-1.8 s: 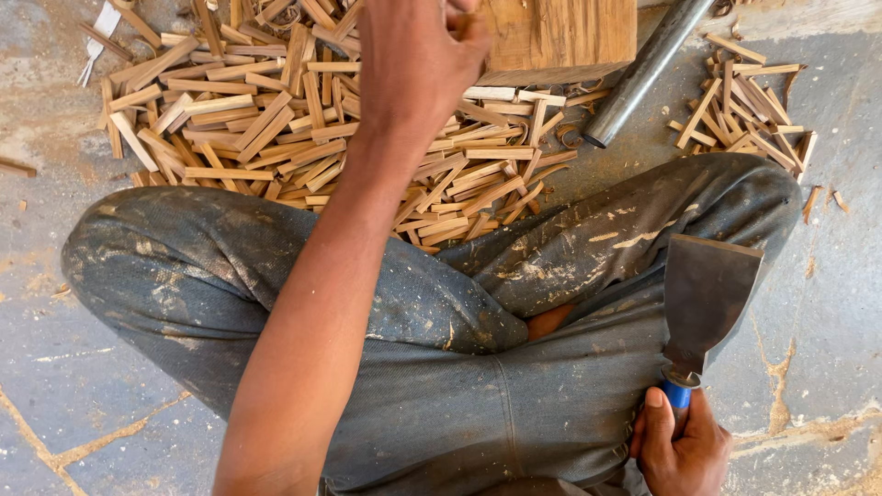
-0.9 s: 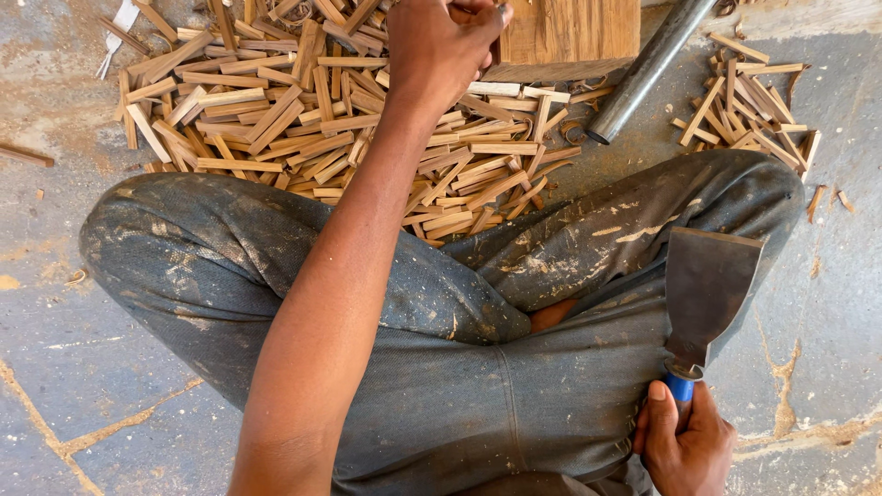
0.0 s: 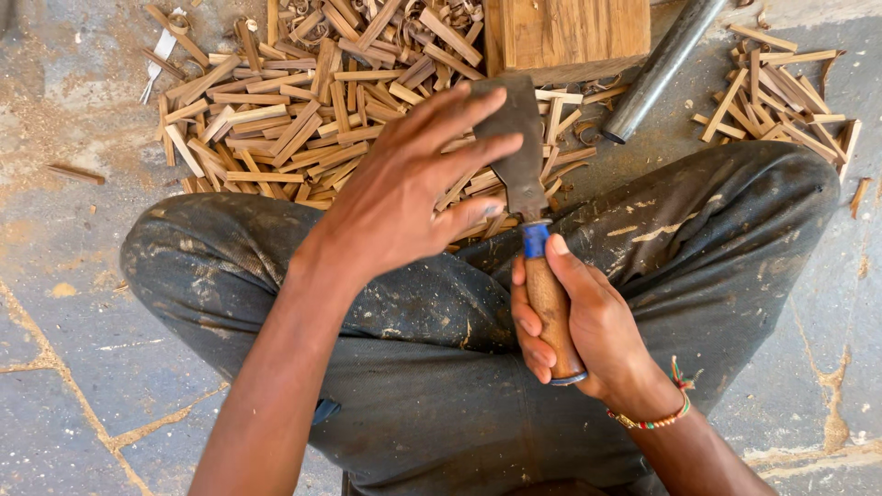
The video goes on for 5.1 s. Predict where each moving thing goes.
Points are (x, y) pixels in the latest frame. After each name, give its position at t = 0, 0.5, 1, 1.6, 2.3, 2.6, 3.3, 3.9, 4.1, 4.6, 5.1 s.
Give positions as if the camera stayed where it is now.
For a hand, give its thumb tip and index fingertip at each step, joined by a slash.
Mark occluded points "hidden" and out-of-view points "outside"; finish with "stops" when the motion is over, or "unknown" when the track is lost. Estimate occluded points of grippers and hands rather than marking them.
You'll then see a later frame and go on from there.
wide-blade chisel with wooden handle and blue collar: (531, 214) (518, 205) (520, 199) (515, 133) (665, 205) (594, 229) (538, 187) (519, 140) (505, 101) (783, 102) (766, 167)
thin wooden strip: (509, 32) (509, 32) (509, 32) (509, 32) (509, 32) (509, 32) (502, 6) outside outside outside outside
left hand: (493, 212)/(521, 143) (487, 217)/(507, 168) (494, 219)/(509, 164) (473, 144)/(509, 90) (493, 66)/(498, 35) (501, 56)/(489, 17) (491, 75)/(483, 32) (493, 83)/(483, 54) (485, 75)/(479, 60) (496, 51)/(493, 23) (505, 49)/(498, 57)
right hand: (564, 235)/(520, 278) (550, 227)/(506, 271) (549, 220)/(507, 266) (539, 162)/(503, 206) (652, 265)/(618, 248) (591, 276)/(564, 266) (561, 218)/(524, 242) (537, 165)/(505, 200) (518, 123)/(493, 161) (792, 148)/(721, 155) (773, 206)/(709, 207)

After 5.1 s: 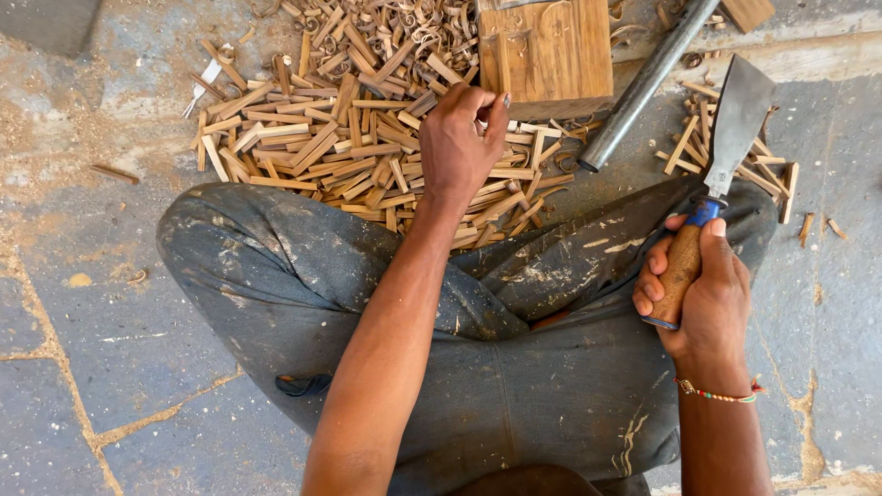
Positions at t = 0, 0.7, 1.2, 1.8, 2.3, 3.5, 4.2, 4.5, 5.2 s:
wide-blade chisel with wooden handle and blue collar: (714, 190) (557, 218) (531, 208) (537, 208) (533, 153) (541, 205) (522, 129) (694, 195) (703, 228)
left hand: (498, 100)/(492, 106) (504, 110)/(475, 78) (497, 116)/(473, 78) (527, 228)/(536, 167) (505, 161)/(530, 109) (497, 226)/(541, 168) (505, 158)/(522, 94) (512, 116)/(501, 74) (507, 99)/(493, 94)
right hand: (723, 222)/(672, 226) (579, 249)/(539, 253) (549, 236)/(516, 248) (550, 238)/(528, 271) (543, 167)/(527, 208) (553, 227)/(538, 263) (533, 153)/(519, 187) (698, 228)/(656, 249) (710, 255)/(669, 278)

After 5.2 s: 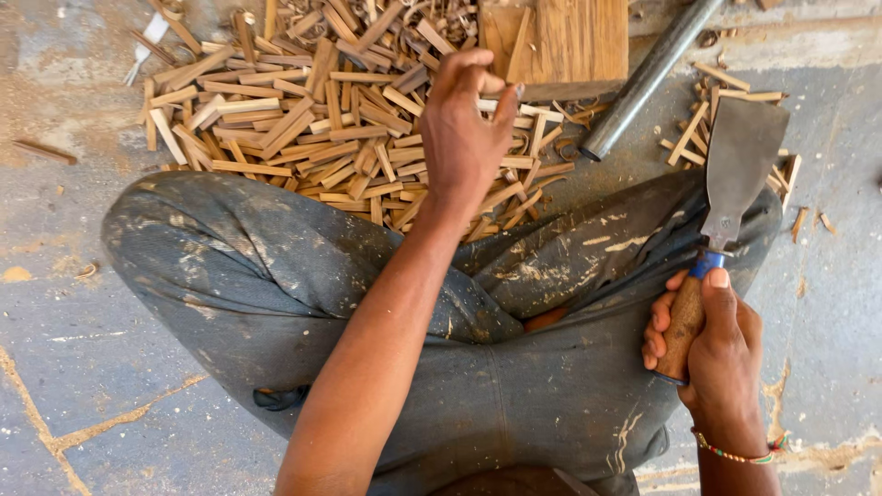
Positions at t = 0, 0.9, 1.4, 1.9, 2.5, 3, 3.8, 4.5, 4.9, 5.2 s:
wide-blade chisel with wooden handle and blue collar: (717, 240) (713, 240) (712, 239) (695, 241) (531, 205) (520, 177) (671, 151) (686, 361) (693, 358) (693, 339)
thin wooden strip: (518, 45) (511, 43) (497, 50) (509, 41) (509, 41) (509, 41) (568, 65) (639, 96) (500, 40) (519, 41)
left hand: (512, 85)/(497, 78) (500, 82)/(498, 78) (503, 89)/(498, 65) (515, 92)/(487, 48) (494, 95)/(484, 58) (473, 98)/(483, 78) (503, 68)/(495, 42) (583, 103)/(591, 84) (488, 67)/(481, 52) (511, 87)/(500, 82)
right hand: (724, 269)/(675, 288) (719, 271)/(673, 289) (718, 268)/(674, 287) (698, 273)/(658, 291) (550, 235)/(521, 266) (535, 201)/(512, 241) (684, 187)/(631, 212) (689, 381)/(655, 392) (693, 384)/(664, 392) (692, 363)/(660, 374)

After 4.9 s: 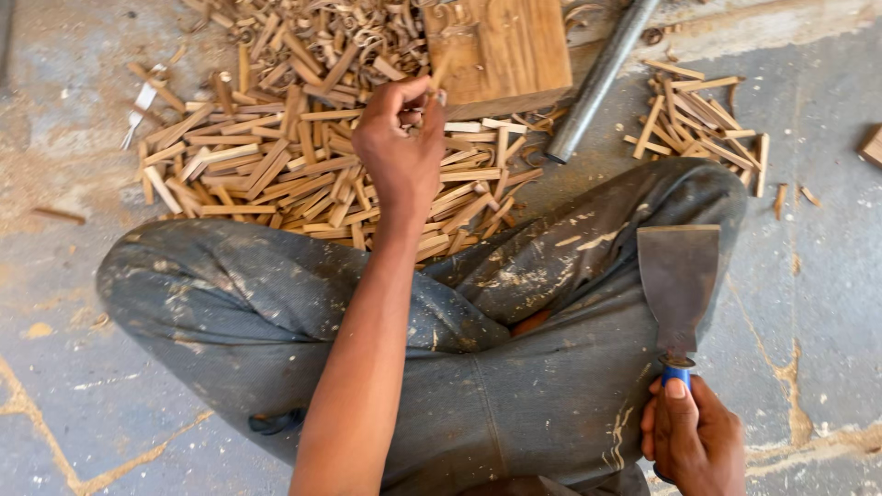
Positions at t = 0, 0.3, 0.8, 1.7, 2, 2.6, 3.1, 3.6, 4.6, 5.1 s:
wide-blade chisel with wooden handle and blue collar: (677, 354) (671, 335) (514, 216) (479, 170) (482, 139) (506, 211) (478, 148) (604, 153) (698, 318) (700, 319)
thin wooden strip: (440, 72) (461, 70) (465, 64) hidden hidden (450, 62) (450, 62) (450, 62) (450, 62) hidden
left hand: (435, 97)/(426, 83) (464, 111)/(451, 108) (462, 118)/(455, 103) (472, 115)/(421, 85) (480, 118)/(424, 89) (474, 121)/(429, 86) (479, 114)/(422, 84) (470, 97)/(445, 81) (361, 115)/(326, 124) (332, 140)/(347, 139)
right hand: (679, 380)/(653, 392) (671, 359)/(644, 374) (536, 245)/(507, 278) (495, 186)/(478, 228) (503, 162)/(485, 206) (524, 229)/(504, 272) (495, 164)/(483, 211) (622, 189)/(582, 209) (709, 349)/(667, 358) (693, 344)/(671, 359)

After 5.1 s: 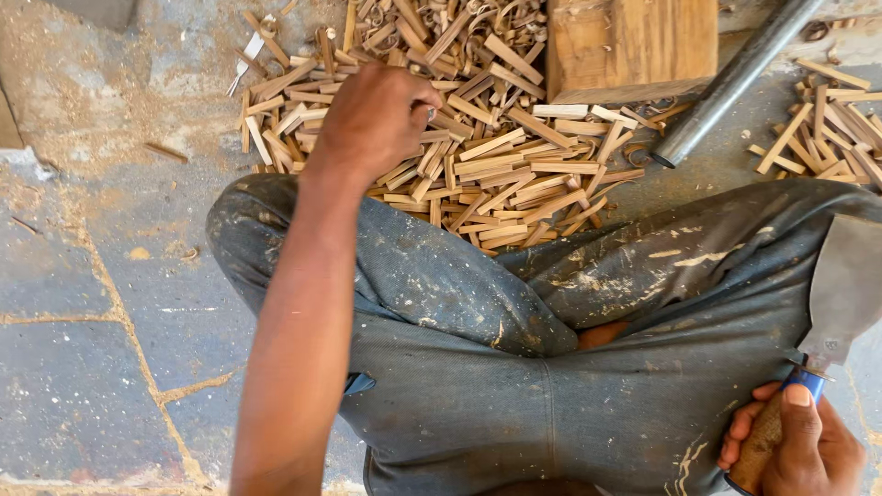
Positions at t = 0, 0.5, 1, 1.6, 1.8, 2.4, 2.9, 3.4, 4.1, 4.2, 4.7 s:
wide-blade chisel with wooden handle and blue collar: (814, 362) (823, 358) (816, 360) (819, 350) (812, 350) (820, 353) (822, 348) (821, 344) stops
thin pinkish-brown wooden strip: hidden hidden hidden hidden hidden (507, 151) (487, 159) (488, 149) (525, 169) stops
left hand: (429, 109)/(443, 110) (439, 115)/(447, 123) (438, 126)/(451, 129) (460, 82)/(481, 67) (457, 102)/(479, 85) (504, 129)/(516, 119) (493, 132)/(519, 116) (491, 116)/(488, 131) (469, 139)/(465, 142) (481, 137)/(479, 143) (484, 164)/(498, 159)
right hand: (800, 390)/(765, 398) (795, 383)/(771, 397) (793, 383)/(764, 394) (789, 372)/(764, 386) (783, 372)/(758, 386) (776, 367)/(762, 395) (771, 362)/(764, 393) stops

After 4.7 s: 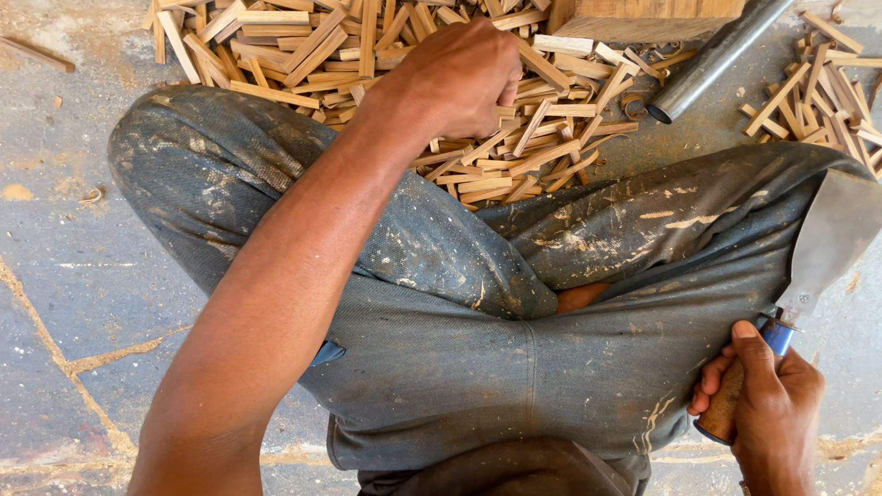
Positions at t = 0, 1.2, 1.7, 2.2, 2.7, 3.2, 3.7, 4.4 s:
wide-blade chisel with wooden handle and blue collar: (784, 314) (758, 299) (715, 257) (665, 242) (595, 189) (629, 216) (632, 217) (590, 165)
left hand: (471, 113)/(487, 109) outside outside outside outside outside outside outside
right hand: (742, 326)/(724, 354) (720, 315)/(701, 343) (676, 319)/(669, 279) (627, 311)/(637, 268) (604, 250)/(578, 218) (628, 286)/(611, 243) (614, 290)/(603, 249) (606, 224)/(575, 192)

